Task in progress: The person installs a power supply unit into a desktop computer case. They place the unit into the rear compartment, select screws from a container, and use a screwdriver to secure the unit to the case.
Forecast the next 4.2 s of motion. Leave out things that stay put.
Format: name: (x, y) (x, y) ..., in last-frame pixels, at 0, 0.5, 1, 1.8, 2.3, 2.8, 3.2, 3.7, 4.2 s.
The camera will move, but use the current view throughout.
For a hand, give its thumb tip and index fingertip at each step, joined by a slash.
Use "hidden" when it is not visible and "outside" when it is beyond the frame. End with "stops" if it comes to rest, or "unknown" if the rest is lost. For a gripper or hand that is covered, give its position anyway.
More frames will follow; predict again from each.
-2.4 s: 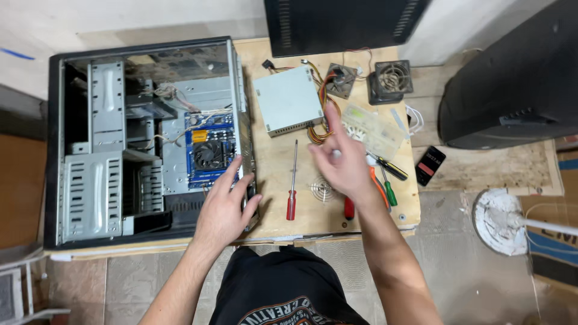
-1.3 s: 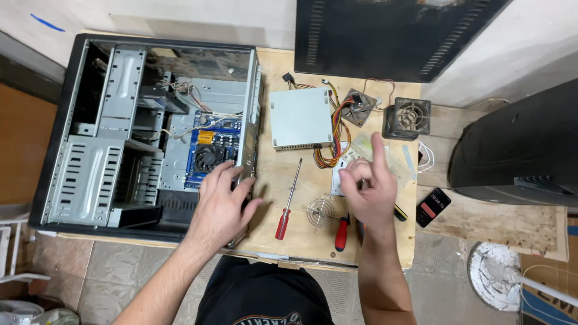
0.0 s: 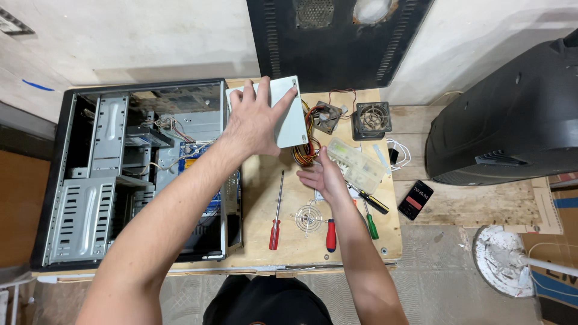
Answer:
grey power supply unit with cables: (271, 113) (224, 126) (143, 169) (97, 195) (134, 188) (120, 190) (94, 178) (83, 180) (91, 189)
left hand: (272, 150)/(294, 88) (230, 183)/(193, 95) (144, 198)/(84, 135) (40, 211)/(67, 177) (60, 182)/(132, 180) (30, 201)/(119, 181) (45, 189)/(99, 184) (23, 184)/(86, 181) (66, 198)/(56, 183)
right hand: (324, 146)/(312, 156) (295, 112)/(294, 108) (209, 99)/(208, 73) (113, 96)/(128, 99) (159, 140)/(172, 126) (136, 190)/(142, 157) (90, 183)/(117, 158) (81, 179)/(105, 158) (69, 229)/(107, 163)

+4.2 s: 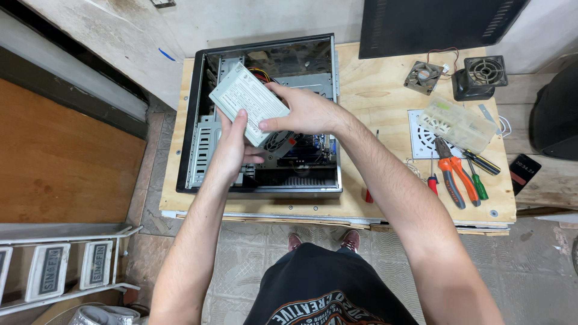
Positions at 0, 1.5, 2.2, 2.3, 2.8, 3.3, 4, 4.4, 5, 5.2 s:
grey power supply unit with cables: (251, 107) (300, 158) (308, 167) stops
left hand: (243, 105)/(220, 105) (294, 184)/(303, 137) (304, 191)/(308, 147) (305, 190)/(308, 148) (300, 186)/(310, 149) (300, 184)/(309, 150) (307, 184)/(315, 150) stops
right hand: (252, 125)/(263, 86) (335, 151)/(335, 133) (345, 176)/(335, 176) (342, 175)/(334, 174) (346, 175)/(331, 177) (368, 169)/(334, 174) (366, 167)/(332, 173) (335, 165)/(328, 174) (330, 167)/(334, 172) (333, 165)/(335, 171)

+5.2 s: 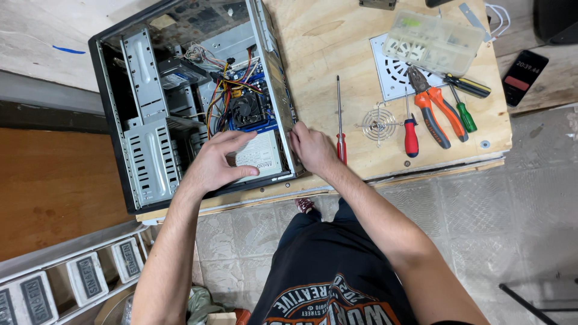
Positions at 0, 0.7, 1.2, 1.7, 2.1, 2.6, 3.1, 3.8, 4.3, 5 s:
grey power supply unit with cables: (256, 155) (257, 161) (263, 160) (267, 160) (266, 158) (262, 155) (261, 158) stops
left hand: (259, 173)/(257, 132) (261, 171)/(259, 138) (268, 165)/(264, 137) (272, 158)/(264, 136) (264, 154)/(250, 134) (266, 146)/(242, 138) (268, 140)/(232, 137) (260, 136)/(231, 142) (257, 138)/(232, 148) (256, 138)/(231, 147)
right hand: (293, 134)/(298, 139) (294, 131)/(297, 135) (308, 127)/(303, 136) (312, 147)/(311, 142) (304, 148)/(301, 139) (300, 148)/(301, 136) (296, 150)/(297, 137) stops

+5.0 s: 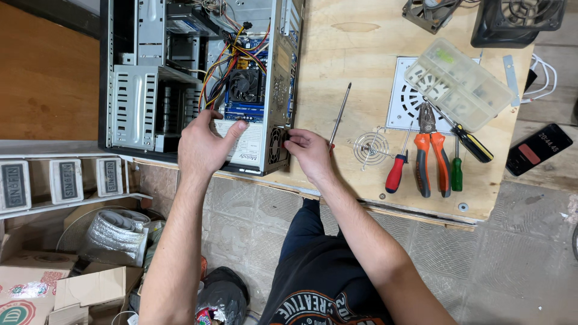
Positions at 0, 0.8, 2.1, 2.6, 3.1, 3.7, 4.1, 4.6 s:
right hand: (285, 142)/(291, 130) (290, 149)/(297, 134) (289, 148)/(297, 131) (274, 157)/(276, 138) (275, 153)/(278, 136) (320, 168)/(316, 159) (358, 192)/(350, 173) (384, 152)/(380, 137)

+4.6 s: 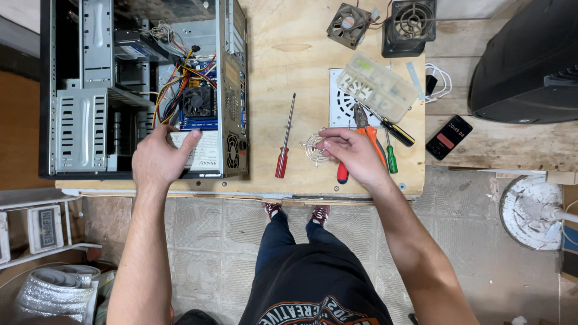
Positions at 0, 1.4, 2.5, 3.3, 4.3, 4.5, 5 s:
right hand: (325, 145)/(320, 133) (351, 105)/(352, 90) (353, 100)/(350, 83) (353, 99)/(350, 86) (355, 105)/(349, 89) (355, 102)/(349, 88) (356, 101)/(351, 96)

